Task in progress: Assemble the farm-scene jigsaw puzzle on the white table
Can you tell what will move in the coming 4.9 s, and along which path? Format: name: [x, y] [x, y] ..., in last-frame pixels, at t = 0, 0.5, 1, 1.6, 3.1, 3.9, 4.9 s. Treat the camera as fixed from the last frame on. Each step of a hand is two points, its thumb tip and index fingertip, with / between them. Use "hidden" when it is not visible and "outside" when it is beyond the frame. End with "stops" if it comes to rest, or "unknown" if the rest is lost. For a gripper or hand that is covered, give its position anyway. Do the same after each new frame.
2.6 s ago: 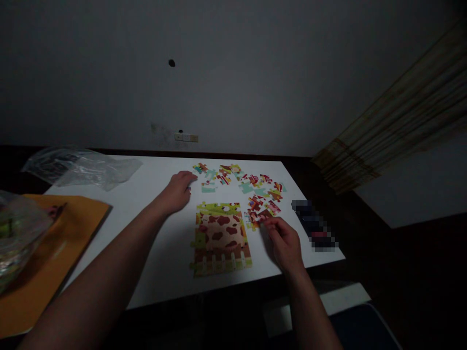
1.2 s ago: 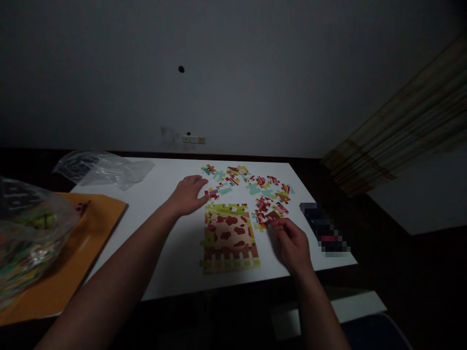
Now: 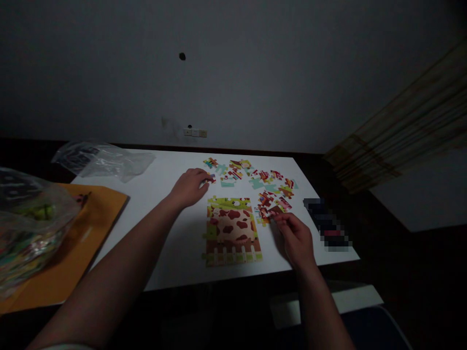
yellow-green and peach puzzle piece: [246, 164] [246, 164] [246, 164] [246, 164] [246, 164] [241, 168] [226, 190]

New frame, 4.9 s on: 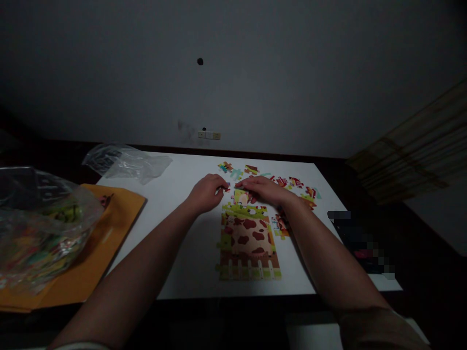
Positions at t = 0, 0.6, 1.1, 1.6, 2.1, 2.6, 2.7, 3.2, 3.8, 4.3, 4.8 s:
left hand: [222, 190]/[229, 190] [230, 192]/[236, 183] [230, 197]/[238, 186] stops
right hand: [240, 186]/[237, 189] [240, 191]/[238, 180] [238, 184]/[240, 180] [246, 170]/[243, 180] [243, 176]/[242, 184] [244, 176]/[242, 186] [244, 176]/[242, 186] [243, 176]/[242, 186] [244, 176]/[241, 184] [243, 175]/[241, 186] [240, 183]/[240, 186]

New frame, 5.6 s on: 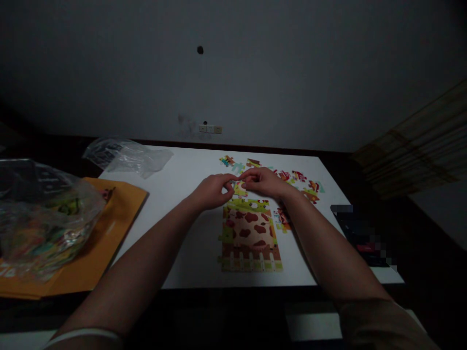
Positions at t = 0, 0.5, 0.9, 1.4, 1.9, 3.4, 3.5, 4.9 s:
yellow-green and peach puzzle piece: [240, 189] [240, 188] [233, 180] [212, 247] [213, 249] [212, 256] stops
left hand: [230, 192]/[240, 182] [232, 191]/[239, 182] [227, 184]/[228, 176] [204, 251]/[208, 240] [203, 249]/[209, 239] [212, 270]/[216, 260] [212, 270]/[215, 261] [214, 267]/[217, 245]
right hand: [241, 187]/[239, 183] [240, 187]/[239, 183] [242, 173]/[245, 182] [243, 174]/[247, 178] [242, 176]/[245, 179] stops

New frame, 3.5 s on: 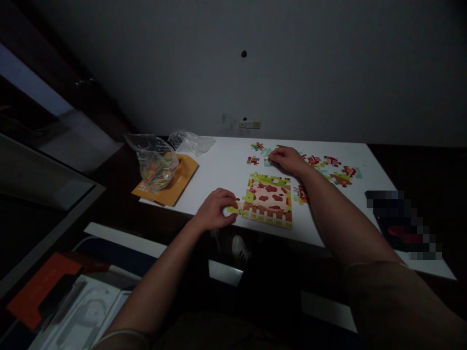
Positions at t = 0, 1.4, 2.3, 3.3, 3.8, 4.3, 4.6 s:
yellow-green and peach puzzle piece: [236, 206] [235, 207] [239, 198] [239, 197] [238, 196] [239, 194] [234, 195]
left hand: [235, 215]/[237, 210] [237, 214]/[241, 202] [242, 205]/[245, 194] [241, 203]/[244, 192] [242, 203]/[242, 193] [240, 200]/[243, 190] [235, 199]/[237, 191]
right hand: [267, 157]/[270, 161] [267, 158]/[270, 161] [268, 158]/[270, 161] [268, 158]/[269, 161] [271, 151]/[275, 155] outside/[455, 151] [359, 192]/[351, 192]

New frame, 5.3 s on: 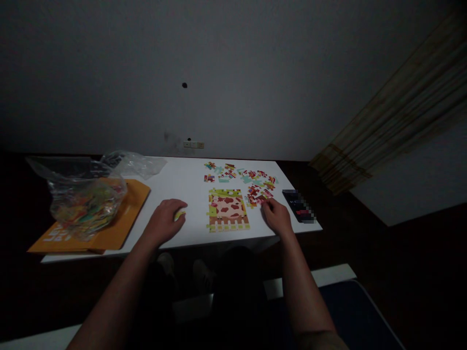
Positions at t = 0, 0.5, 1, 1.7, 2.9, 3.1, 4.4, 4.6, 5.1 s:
right hand: [264, 204]/[262, 205] [264, 201]/[263, 205] [272, 198]/[269, 201] [271, 196]/[269, 201] [252, 208]/[253, 197] [256, 210]/[253, 204] [260, 205]/[259, 209] [261, 206]/[259, 210] [271, 204]/[269, 208]

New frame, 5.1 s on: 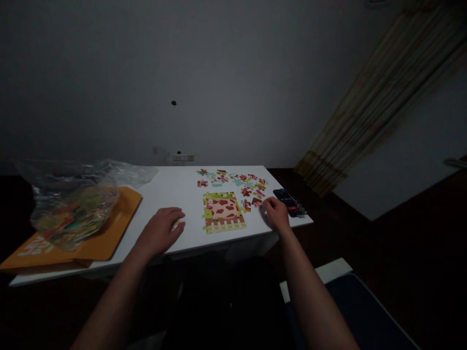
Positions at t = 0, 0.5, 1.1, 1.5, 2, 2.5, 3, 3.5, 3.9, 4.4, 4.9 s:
yellow-green and peach puzzle piece: [177, 224] [178, 225] [180, 220] [181, 219] [179, 222] [179, 220] [181, 218] [188, 202] stops
left hand: [184, 223]/[185, 218] [177, 232]/[189, 217] [177, 222]/[182, 210] [180, 223]/[182, 225] [182, 223]/[185, 219] [184, 222]/[185, 215] [184, 219]/[188, 212] [201, 182]/[199, 180] [205, 187]/[205, 186] [205, 188]/[204, 182] [207, 184]/[200, 180]
right hand: [264, 201]/[262, 206] [256, 205]/[254, 206] [256, 205]/[254, 206] [257, 204]/[254, 206] [251, 209]/[249, 199] [251, 201]/[247, 195] [244, 194]/[238, 193] [243, 180]/[240, 182] [259, 168]/[258, 169] [270, 168]/[268, 169] [275, 164]/[271, 168]

